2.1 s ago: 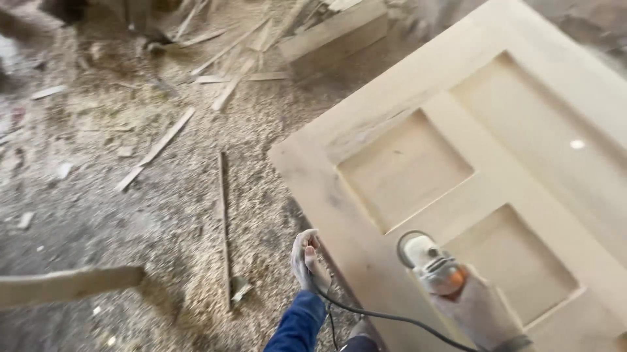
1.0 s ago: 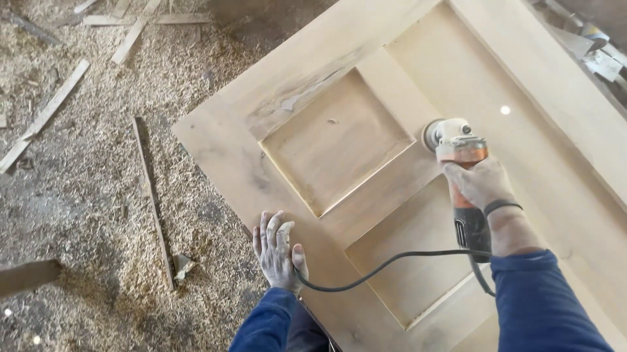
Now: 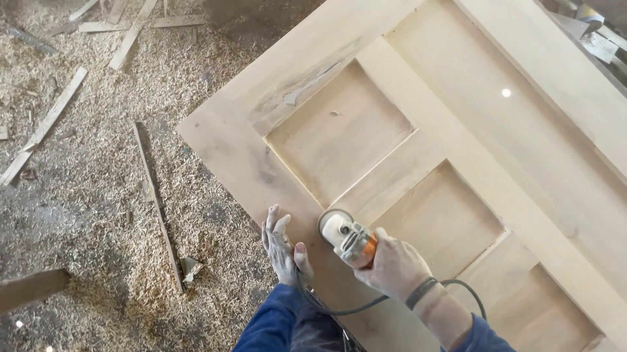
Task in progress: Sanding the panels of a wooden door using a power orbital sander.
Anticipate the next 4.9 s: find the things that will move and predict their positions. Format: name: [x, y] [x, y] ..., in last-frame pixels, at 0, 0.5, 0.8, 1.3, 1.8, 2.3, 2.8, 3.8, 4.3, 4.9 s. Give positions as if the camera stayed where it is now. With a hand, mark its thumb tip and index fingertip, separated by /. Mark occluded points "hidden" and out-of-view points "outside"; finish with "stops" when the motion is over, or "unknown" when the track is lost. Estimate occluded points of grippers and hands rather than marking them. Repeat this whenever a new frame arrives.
orange and white corded power sander: [357, 246] [432, 202] [475, 169] [448, 188] [376, 242] [411, 177] [472, 148] [417, 267] [440, 237] [447, 215]
left hand: [297, 241]/[287, 216] [355, 267]/[355, 224] [356, 268]/[358, 224] [358, 266]/[349, 223] [335, 266]/[316, 225] [357, 276]/[359, 231] [360, 279]/[362, 231] [344, 302]/[334, 255] [377, 290]/[375, 245] [380, 286]/[376, 242]
right hand: [357, 265]/[377, 245] [422, 223]/[445, 208] [458, 185]/[473, 175] [437, 205]/[458, 193] [380, 261]/[398, 243] [405, 196]/[426, 180] [452, 164]/[469, 160] [416, 288]/[427, 262] [444, 257]/[458, 238] [453, 237]/[466, 214]

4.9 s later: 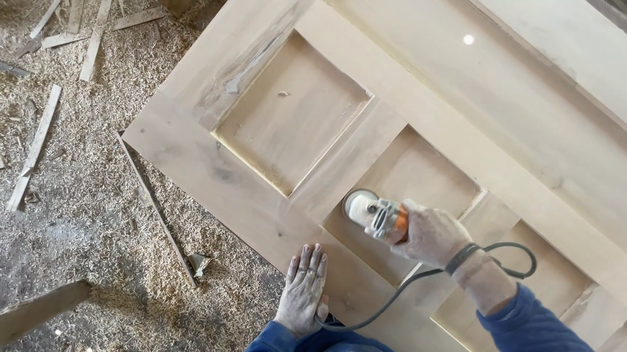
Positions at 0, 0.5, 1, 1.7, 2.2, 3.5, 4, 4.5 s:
orange and white corded power sander: [387, 221] [434, 171] [400, 211] [396, 244] [425, 174] [387, 215] [458, 190] [409, 248]
left hand: [326, 299]/[321, 254] [326, 297]/[319, 250] [325, 293]/[320, 247] [324, 293]/[320, 246] [325, 288]/[318, 244] [325, 283]/[318, 239] stops
right hand: [393, 244]/[407, 218] [424, 193]/[441, 173] [392, 228]/[414, 209] [393, 258]/[414, 246] [414, 194]/[438, 180] [388, 235]/[410, 218] [441, 207]/[460, 194] [404, 263]/[426, 252]

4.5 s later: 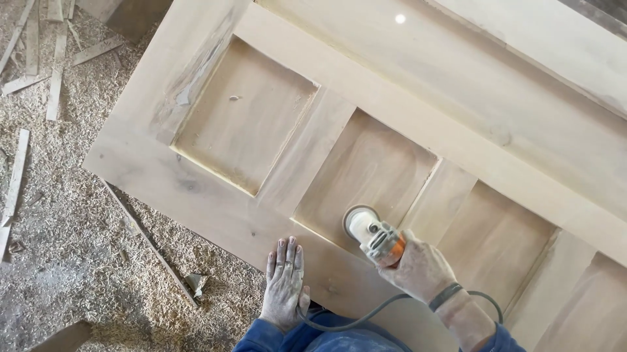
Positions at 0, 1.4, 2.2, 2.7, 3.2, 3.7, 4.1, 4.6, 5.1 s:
orange and white corded power sander: [384, 245] [388, 211] [389, 240] [342, 226] [406, 164] [435, 190] [412, 222] [388, 260] [376, 236]
right hand: [380, 262]/[401, 247] [374, 231]/[395, 212] [385, 258]/[406, 241] [349, 243]/[365, 224] [392, 185]/[411, 166] [420, 207]/[440, 192] [401, 240]/[423, 222] [386, 278]/[407, 265] [376, 255]/[396, 239]

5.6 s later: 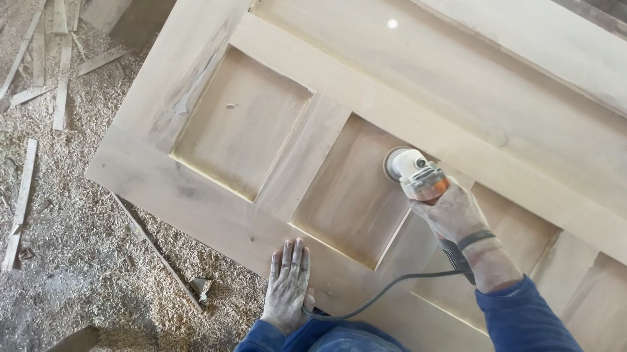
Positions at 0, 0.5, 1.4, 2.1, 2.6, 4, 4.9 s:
orange and white corded power sander: [424, 183] [402, 236] [409, 180] [358, 198] [396, 159] [402, 181] [347, 232]
right hand: [410, 205]/[430, 189] [395, 255]/[416, 237] [393, 203]/[411, 189] [361, 221]/[376, 196] [389, 183]/[406, 161] [391, 204]/[409, 182] [344, 253]/[368, 236]

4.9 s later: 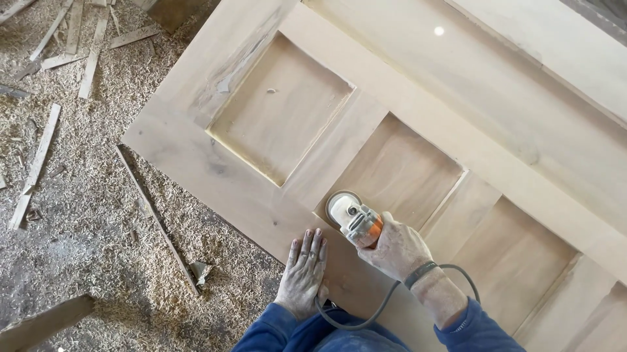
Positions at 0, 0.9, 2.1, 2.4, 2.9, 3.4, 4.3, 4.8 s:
orange and white corded power sander: [362, 226] [405, 225] [250, 136] [250, 131] [339, 110] [320, 116] [247, 145] [247, 151]
left hand: [325, 283]/[321, 237] [297, 270]/[282, 234] [138, 162]/[153, 143] [200, 202]/[202, 184] [248, 113]/[248, 99] [151, 117]/[144, 110] [297, 150]/[287, 144] [304, 154]/[300, 150]
right hand: [358, 246]/[383, 232] [391, 240]/[408, 221] [243, 149]/[265, 135] [242, 144]/[261, 126] [319, 126]/[336, 117] [304, 131]/[325, 117] [250, 163]/[267, 143] [252, 169]/[265, 144]

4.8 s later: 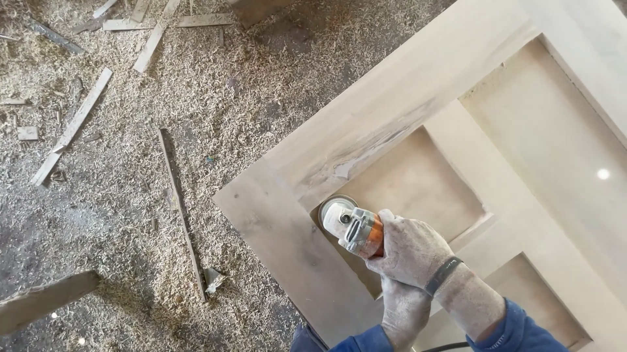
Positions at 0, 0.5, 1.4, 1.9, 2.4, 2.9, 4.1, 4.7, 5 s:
orange and white corded power sander: [362, 233] [431, 192] [398, 200] [355, 231] [405, 241] [468, 213] [386, 276] [461, 215] [456, 239]
left hand: [445, 270]/[424, 248] [507, 251]/[492, 225] [460, 268]/[434, 224] [425, 284]/[403, 254] [473, 303]/[462, 283] [511, 301]/[497, 261] [448, 334]/[431, 302] [497, 306]/[483, 259] [495, 331]/[487, 289]
right hand: [369, 260]/[387, 232] [421, 216]/[447, 196] [387, 222]/[413, 205] [353, 256]/[377, 232] [398, 266]/[424, 244] [448, 234]/[472, 222] [376, 299]/[404, 279] [439, 234]/[464, 224] [434, 256]/[459, 244]

